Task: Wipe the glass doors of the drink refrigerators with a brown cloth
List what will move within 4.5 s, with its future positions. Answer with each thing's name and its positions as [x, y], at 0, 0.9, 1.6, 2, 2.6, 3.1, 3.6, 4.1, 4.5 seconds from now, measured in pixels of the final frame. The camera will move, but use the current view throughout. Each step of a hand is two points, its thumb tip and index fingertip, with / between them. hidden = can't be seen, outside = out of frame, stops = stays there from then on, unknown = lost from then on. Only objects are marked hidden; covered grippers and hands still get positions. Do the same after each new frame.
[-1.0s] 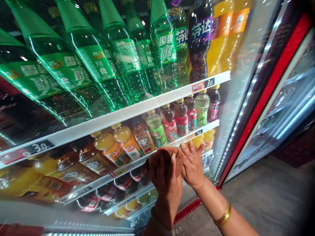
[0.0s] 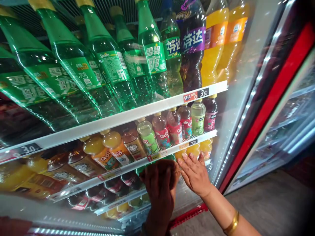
brown cloth: [164, 168] [193, 161] [187, 162] [191, 155] [201, 163] [211, 160] [216, 153] [217, 156] [223, 152]
left hand: [168, 175]/[170, 168] [192, 170]/[199, 165] [196, 166]/[199, 165] [198, 172]/[202, 170] [201, 163]/[206, 162] [216, 160]/[216, 155] [219, 153]/[219, 150] [219, 156]/[222, 153] [225, 153]/[228, 149]
right hand: [182, 168]/[175, 161] [202, 158]/[202, 151] [202, 161]/[204, 155] [207, 163]/[206, 157] [204, 160]/[202, 155] [218, 161]/[217, 155] [224, 158]/[226, 151] [227, 160]/[225, 153] [232, 159]/[236, 150]

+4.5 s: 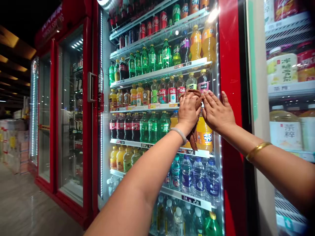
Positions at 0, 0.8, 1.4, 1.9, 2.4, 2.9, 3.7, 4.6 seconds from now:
brown cloth: [194, 103] [189, 106] [193, 117] [191, 123] [178, 118] [176, 123] [157, 125] [147, 127]
left hand: [199, 108]/[199, 100] [193, 113]/[195, 105] [197, 125]/[196, 115] [194, 131]/[193, 120] [181, 128]/[182, 118] [180, 136]/[180, 125] [160, 135]/[160, 125] [148, 138]/[150, 129]
right hand: [202, 110]/[201, 95] [205, 117]/[205, 100] [203, 127]/[202, 111] [200, 132]/[200, 117] [196, 131]/[196, 116] [185, 132]/[185, 117] [172, 135]/[170, 122] [153, 138]/[150, 125]

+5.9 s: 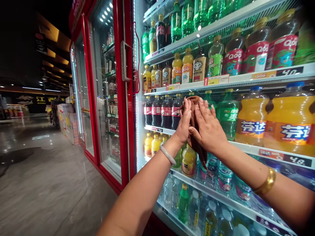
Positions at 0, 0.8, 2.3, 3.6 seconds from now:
brown cloth: [195, 115] [179, 111] [167, 137] [202, 148]
left hand: [188, 112]/[189, 98] [168, 109]/[171, 99] [162, 136]/[161, 126] [192, 148]/[189, 134]
right hand: [189, 126]/[196, 104] [177, 117]/[172, 109] [169, 142]/[163, 136] [208, 158]/[199, 148]

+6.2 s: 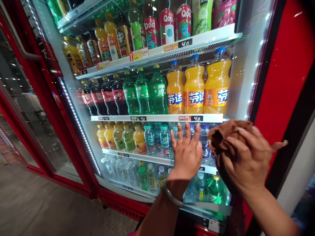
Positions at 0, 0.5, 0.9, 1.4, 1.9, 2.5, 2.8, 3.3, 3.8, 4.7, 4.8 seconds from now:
brown cloth: [227, 138] [217, 148] [199, 155] [184, 155] [173, 152] [169, 149] [171, 144] [169, 142] [165, 147] [159, 156] [162, 150]
left hand: [198, 144]/[199, 125] [193, 149]/[194, 131] [187, 157]/[186, 139] [173, 155]/[172, 140] [165, 152]/[162, 138] [157, 149]/[152, 136] [157, 149]/[153, 136] [154, 150]/[148, 138] stops
right hand: [219, 147]/[224, 139] [213, 157]/[214, 151] [201, 163]/[199, 158] [188, 163]/[183, 159] [174, 160]/[169, 155] [168, 157]/[165, 152] [166, 155]/[163, 149] [167, 152]/[164, 147] unknown

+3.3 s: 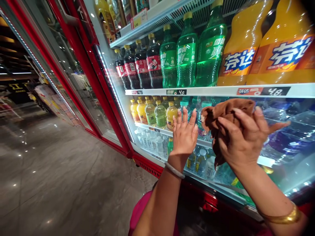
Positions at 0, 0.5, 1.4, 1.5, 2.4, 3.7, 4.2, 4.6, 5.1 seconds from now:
brown cloth: [222, 118] [214, 124] [201, 133] [207, 127] [192, 128] [177, 110] [173, 114] [172, 117] [170, 117]
left hand: [195, 127]/[195, 111] [194, 127]/[195, 111] [193, 128]/[195, 111] [194, 128]/[196, 111] [184, 128]/[183, 111] [168, 127]/[165, 111] [166, 125]/[161, 111] [167, 124]/[166, 110] [163, 124]/[161, 110]

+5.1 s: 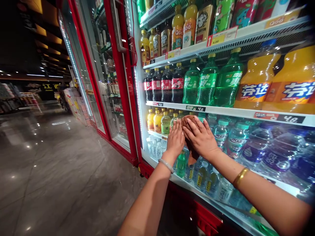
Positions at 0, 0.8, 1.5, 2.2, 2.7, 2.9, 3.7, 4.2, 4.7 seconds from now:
brown cloth: [190, 128] [179, 129] [167, 119] [162, 130] [157, 129] [155, 124] [159, 127] [170, 133] [179, 134]
left hand: [182, 133]/[181, 121] [170, 127]/[170, 116] [162, 126]/[163, 117] [156, 129]/[156, 120] [156, 130]/[157, 124] [155, 130]/[156, 124] [158, 135]/[158, 127] [163, 139]/[163, 128] [172, 143]/[171, 131]
right hand: [188, 137]/[183, 128] [179, 135]/[173, 130] [167, 127]/[164, 121] [162, 134]/[157, 129] [158, 132]/[152, 125] [155, 129]/[151, 123] [158, 134]/[155, 128] [172, 139]/[166, 133] [181, 142]/[175, 135]

